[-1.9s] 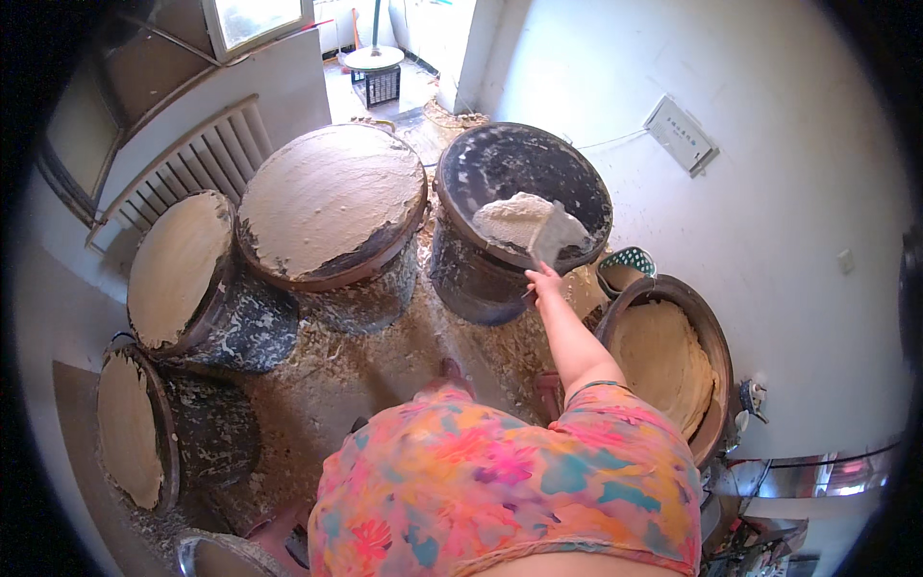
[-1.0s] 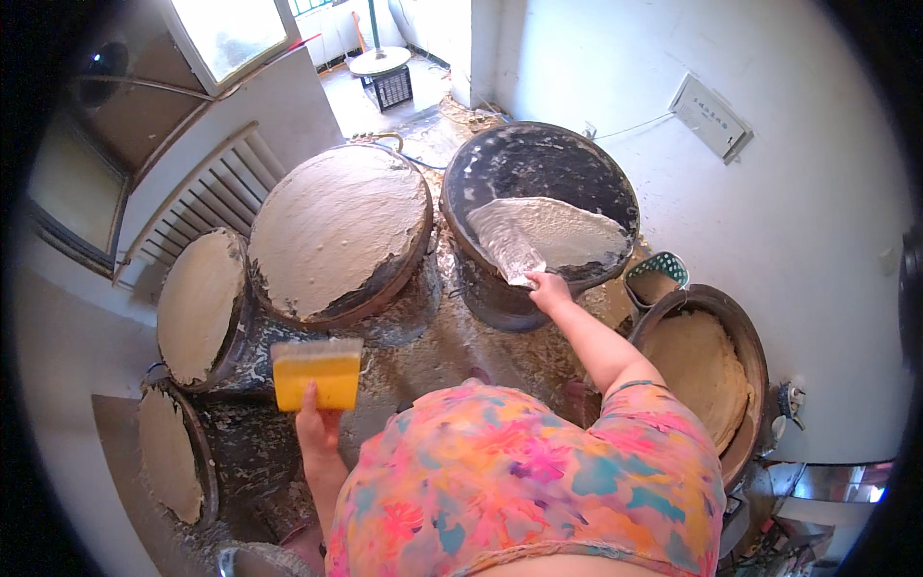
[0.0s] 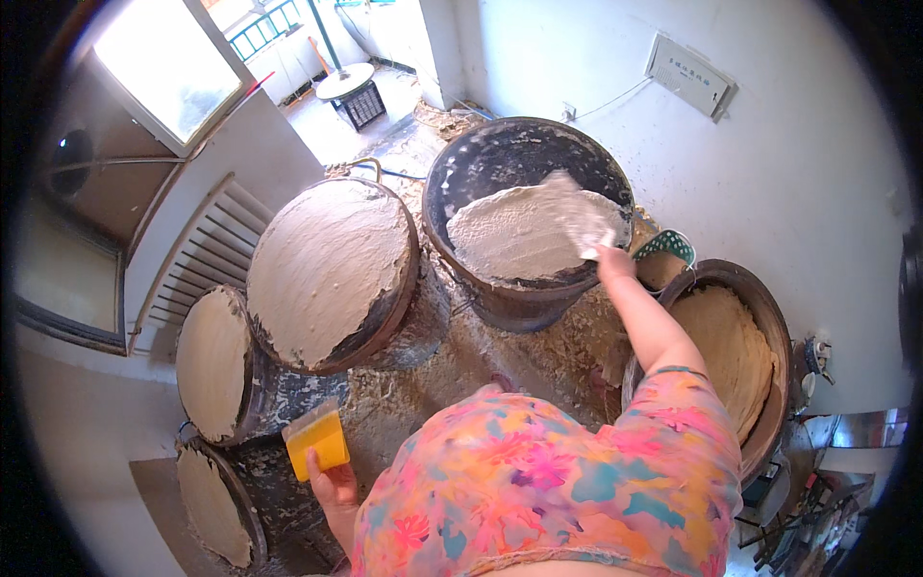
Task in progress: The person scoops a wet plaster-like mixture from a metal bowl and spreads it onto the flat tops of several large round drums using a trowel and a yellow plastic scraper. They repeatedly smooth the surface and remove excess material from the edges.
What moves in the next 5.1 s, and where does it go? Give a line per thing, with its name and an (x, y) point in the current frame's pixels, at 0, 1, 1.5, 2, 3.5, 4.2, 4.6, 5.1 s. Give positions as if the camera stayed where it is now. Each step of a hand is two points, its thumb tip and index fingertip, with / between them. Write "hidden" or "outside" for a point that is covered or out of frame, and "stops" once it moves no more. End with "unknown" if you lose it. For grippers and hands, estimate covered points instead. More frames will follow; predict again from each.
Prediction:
metal trowel with dark handle: (580, 219) (615, 210) (505, 194) (547, 182) (499, 163) (516, 154) (494, 153) (591, 157)
yellow plastic scraper: (316, 441) (300, 446) (289, 419) (292, 420) (307, 407) (305, 409) (302, 421) (294, 386)
left hand: (309, 450)/(315, 438) (292, 453)/(300, 444) (281, 427)/(289, 418) (285, 426)/(293, 417) (300, 413)/(307, 406) (299, 418)/(306, 411) (294, 428)/(301, 423) (288, 390)/(293, 385)
right hand: (599, 257)/(594, 250) (599, 247)/(605, 232) (536, 218)/(538, 221) (546, 225)/(549, 210) (526, 185)/(525, 188) (523, 193)/(522, 183) (519, 173)/(517, 175) (605, 186)/(604, 185)

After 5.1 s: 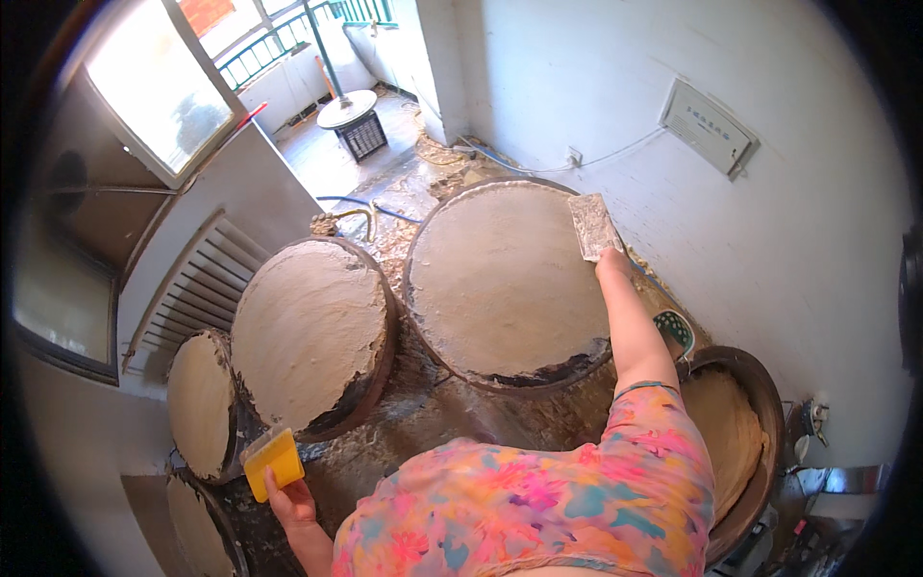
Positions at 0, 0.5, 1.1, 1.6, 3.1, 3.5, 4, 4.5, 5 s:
metal trowel with dark handle: (591, 228) (647, 282) (464, 193) (196, 481) outside outside outside hidden hidden
yellow plastic scraper: (271, 463) (265, 448) (277, 517) outside (253, 564) (238, 521) (186, 469) (202, 479) (245, 518)
left hand: (265, 469)/(271, 460) (257, 454)/(262, 445) (273, 522)/(278, 518) outside outside outside outside outside (234, 570)/(237, 568)
right hand: (604, 260)/(603, 256) (654, 327)/(652, 313) (490, 216)/(486, 214) (239, 468)/(221, 460) (257, 563)/(253, 558) (241, 520)/(237, 512) (190, 461)/(190, 458) (206, 480)/(203, 473) (247, 510)/(241, 507)

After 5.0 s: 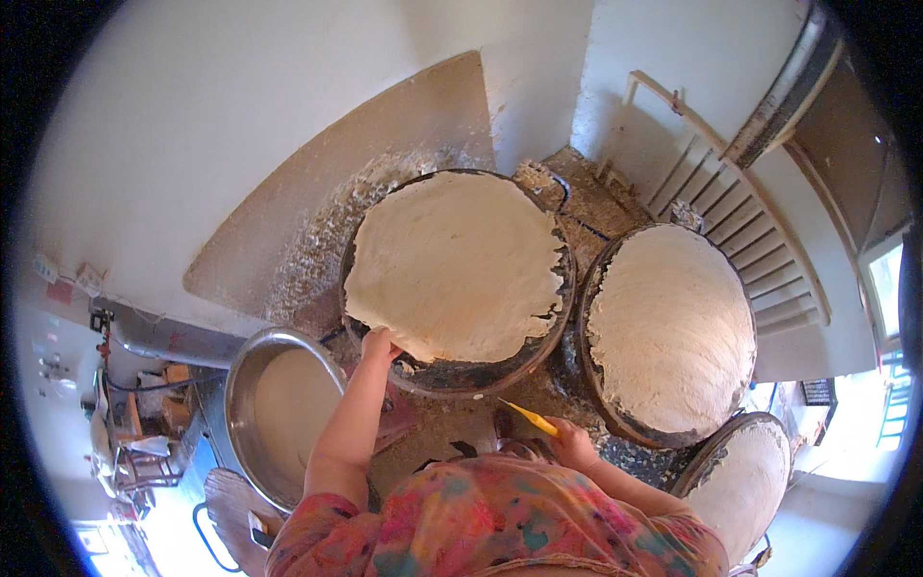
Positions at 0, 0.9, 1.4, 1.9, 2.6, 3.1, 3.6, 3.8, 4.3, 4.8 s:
yellow plastic scraper: (531, 418) (529, 442) (464, 483) (474, 563) outside outside outside outside (406, 575) (316, 524)
large round thin beige sheet: (454, 265) (460, 293) (420, 425) (409, 556) outside outside outside outside hidden hidden
left hand: (389, 321)/(391, 318) (393, 362)/(397, 359) (367, 445)/(367, 433) (381, 537)/(382, 521) outside outside outside outside outside (312, 521)/(320, 514)
right hand: (552, 436)/(551, 418) (540, 461)/(550, 457) (491, 495)/(493, 486) (491, 575)/(494, 571) outside outside outside outside outside (444, 519)/(442, 515)

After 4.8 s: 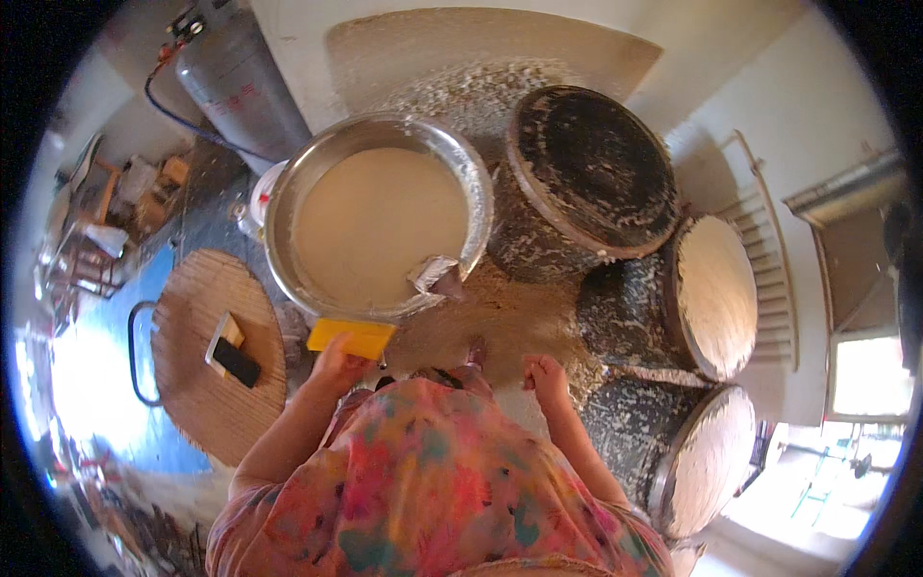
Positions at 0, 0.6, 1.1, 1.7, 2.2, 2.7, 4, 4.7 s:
metal trowel with dark handle: (436, 277) (439, 279) (474, 278) (463, 273) (456, 270) (461, 267) (635, 215) (581, 228)
yellow plastic scraper: (350, 338) (326, 349) (305, 353) (339, 344) (372, 352) (347, 328) (564, 220) (348, 288)
long-handled metal ladle: hidden (363, 258) (365, 280) (373, 267) (423, 260) (374, 222) (636, 123) (400, 192)
left hand: (350, 330)/(360, 326) (333, 350)/(330, 350) (297, 366)/(284, 365) (331, 368)/(314, 364) (360, 357)/(370, 355) (343, 332)/(343, 322) (558, 226)/(552, 223) (344, 288)/(354, 289)
right hand: (530, 362)/(523, 360) (458, 294)/(446, 304) (512, 336)/(514, 334) (496, 323)/(503, 320) (471, 314)/(478, 315) (475, 329)/(483, 329) (617, 271)/(616, 266) (571, 286)/(578, 266)

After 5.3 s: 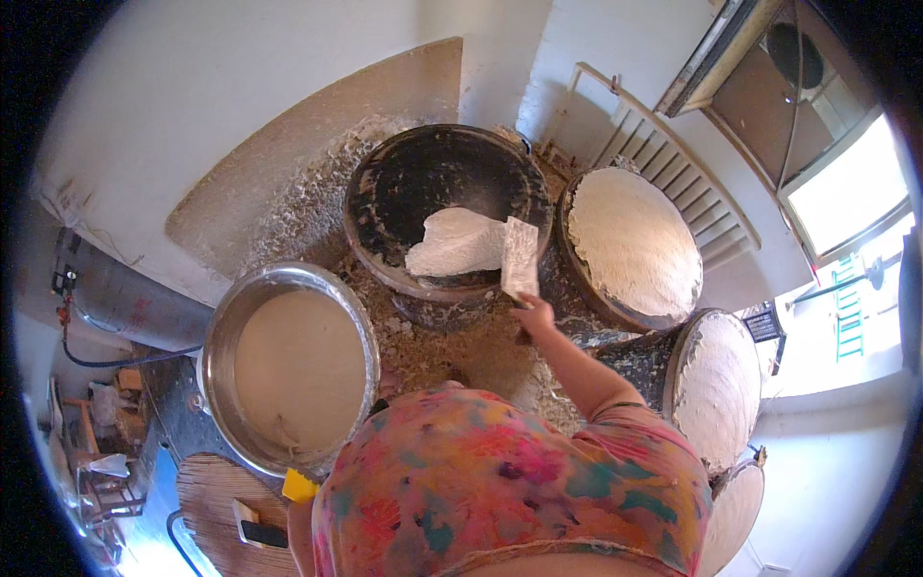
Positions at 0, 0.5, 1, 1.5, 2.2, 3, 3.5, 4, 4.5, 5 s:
metal trowel with dark handle: (519, 260) (505, 243) (416, 262) (521, 232) (540, 224) (539, 210) (398, 226) (499, 184) (434, 181) (456, 169)
yellow plastic scraper: (300, 485) (305, 481) (313, 479) (315, 482) (325, 480) (329, 480) (331, 480) (330, 479) (332, 477) (329, 472)
long-handled metal ladle: (287, 433) (291, 441) (299, 447) (299, 442) hidden hidden hidden hidden hidden hidden
left hand: (316, 465)/(322, 464) (319, 476)/(325, 476) (321, 481)/(326, 482) (321, 476)/(326, 478) (324, 478)/(328, 481) (329, 481)/(333, 486) (330, 479)/(333, 485) (329, 477)/(334, 482) (330, 476)/(334, 483) (328, 471)/(332, 476)
right hand: (511, 314)/(517, 296) (540, 293)/(527, 277) (466, 296)/(452, 282) (506, 284)/(512, 267) (539, 264)/(539, 247) (540, 247)/(541, 233) (436, 239)/(441, 240) (494, 230)/(498, 215) (461, 200)/(470, 207) (463, 213)/(463, 201)

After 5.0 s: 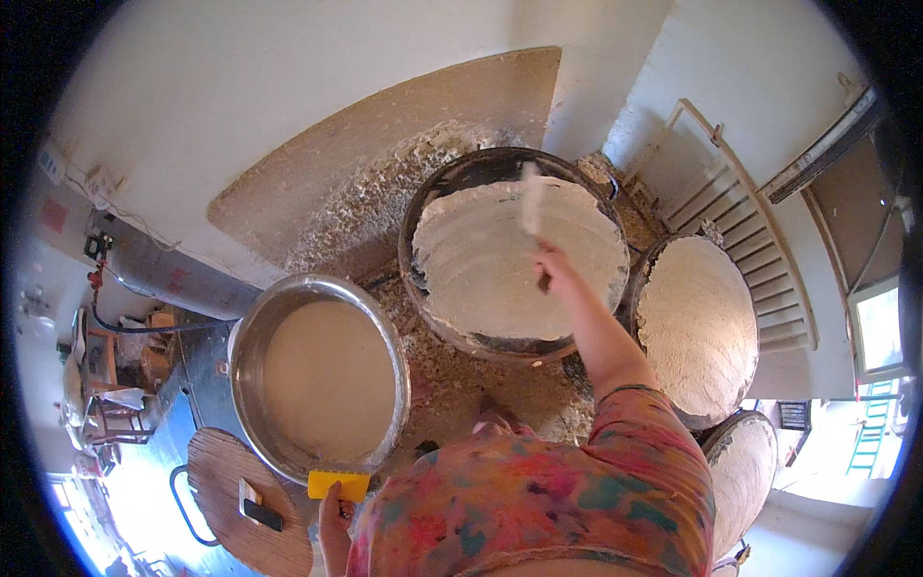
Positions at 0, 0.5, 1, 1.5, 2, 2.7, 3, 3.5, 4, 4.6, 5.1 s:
metal trowel with dark handle: (532, 206) (527, 193) (516, 189) (523, 178) (630, 252) (555, 161) (394, 219) (343, 432) (378, 445) (378, 445) hidden
yellow plastic scraper: (339, 483) (338, 484) (331, 484) hidden hidden hidden hidden (330, 499) (314, 487) (538, 443) (679, 411)
right hand: (531, 259)/(534, 243) (547, 225)/(551, 230) (521, 242)/(522, 226) (538, 213)/(537, 214) (627, 297)/(625, 286) (562, 190)/(563, 193) (431, 237)/(432, 235) (397, 444)/(392, 437) (429, 466)/(429, 461) (550, 466)/(557, 450) (684, 426)/(690, 412)

